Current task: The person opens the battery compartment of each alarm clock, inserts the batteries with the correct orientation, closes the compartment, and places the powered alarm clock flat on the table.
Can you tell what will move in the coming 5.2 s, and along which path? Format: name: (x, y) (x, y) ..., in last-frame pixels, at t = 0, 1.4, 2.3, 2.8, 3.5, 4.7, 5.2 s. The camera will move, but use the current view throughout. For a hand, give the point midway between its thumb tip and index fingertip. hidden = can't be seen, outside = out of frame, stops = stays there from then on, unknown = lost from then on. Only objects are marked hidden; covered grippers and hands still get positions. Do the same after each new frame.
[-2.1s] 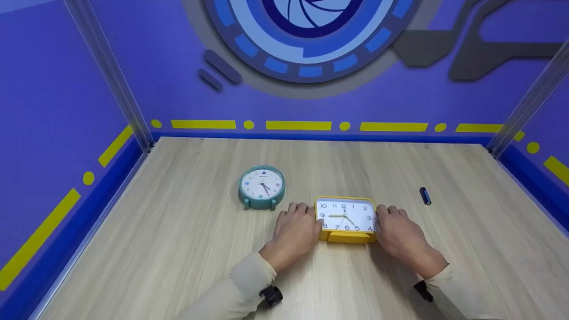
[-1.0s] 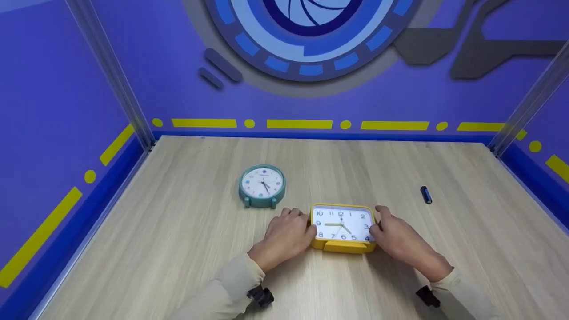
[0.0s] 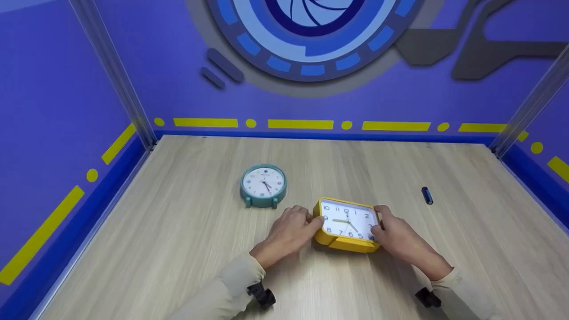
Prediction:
yellow rectangular alarm clock: (347, 224) (349, 218) (354, 219) (354, 219) (357, 219) (360, 218) (366, 219)
left hand: (319, 225) (331, 210) (341, 212) (344, 212) (350, 217) (343, 238) (345, 241)
right hand: (377, 221) (359, 217) (362, 212) (364, 212) (368, 208) (374, 209) (388, 209)

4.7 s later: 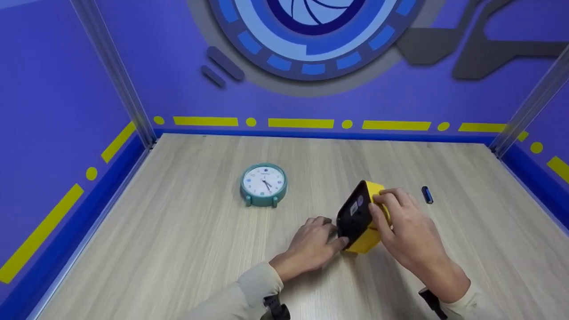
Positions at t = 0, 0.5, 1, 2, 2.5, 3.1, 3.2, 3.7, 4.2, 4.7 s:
yellow rectangular alarm clock: (361, 217) (367, 218) (366, 222) (355, 227) (352, 230) stops
left hand: (344, 237) (345, 240) (339, 240) (324, 231) (321, 231) stops
right hand: (375, 208) (388, 208) (401, 213) (394, 224) (390, 228) (388, 232) (389, 233) (368, 229) (358, 237) (356, 238)

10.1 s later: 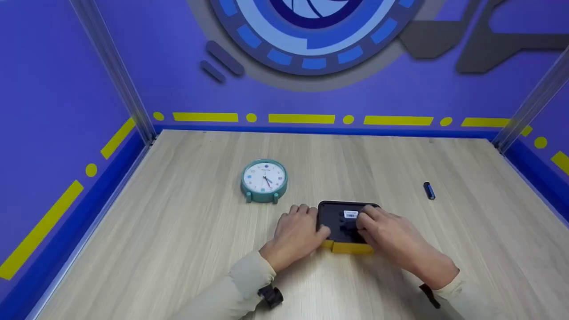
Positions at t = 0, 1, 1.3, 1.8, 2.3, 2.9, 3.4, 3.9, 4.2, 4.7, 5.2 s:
black battery cover: (352, 223) (382, 205) (386, 205) (390, 216) (389, 216) (394, 216) stops
right hand: (363, 233) (392, 215) (396, 214) (397, 221) (397, 223) (404, 210) (415, 196) (432, 187) (435, 191) (438, 196) (430, 200)

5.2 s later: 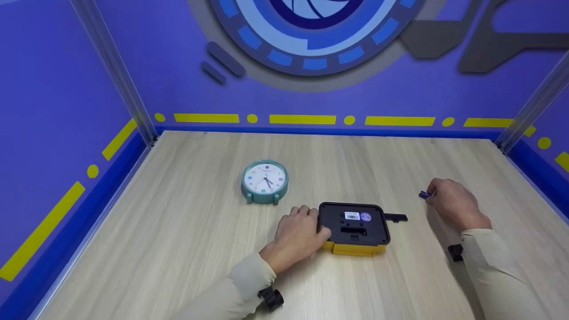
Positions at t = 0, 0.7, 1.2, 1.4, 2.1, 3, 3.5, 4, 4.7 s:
blue AA battery: (426, 196) (423, 193) (412, 190) (407, 190) (395, 197) (374, 213) (363, 221) (355, 228) (353, 230)
right hand: (432, 201) (430, 198) (416, 195) (412, 195) (400, 202) (380, 218) (368, 225) (361, 232) (359, 233)

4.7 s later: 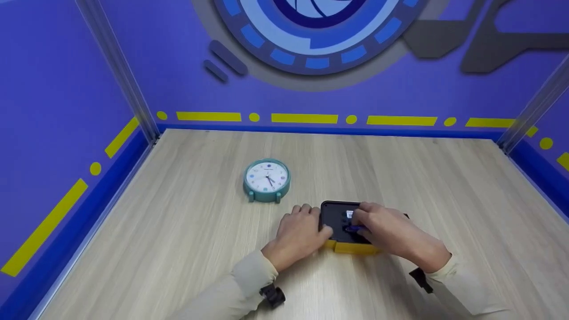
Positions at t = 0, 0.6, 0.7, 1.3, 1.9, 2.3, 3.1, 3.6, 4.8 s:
right hand: (361, 232) (357, 232) (357, 232) (358, 230) (362, 226) (372, 217) (380, 223) stops

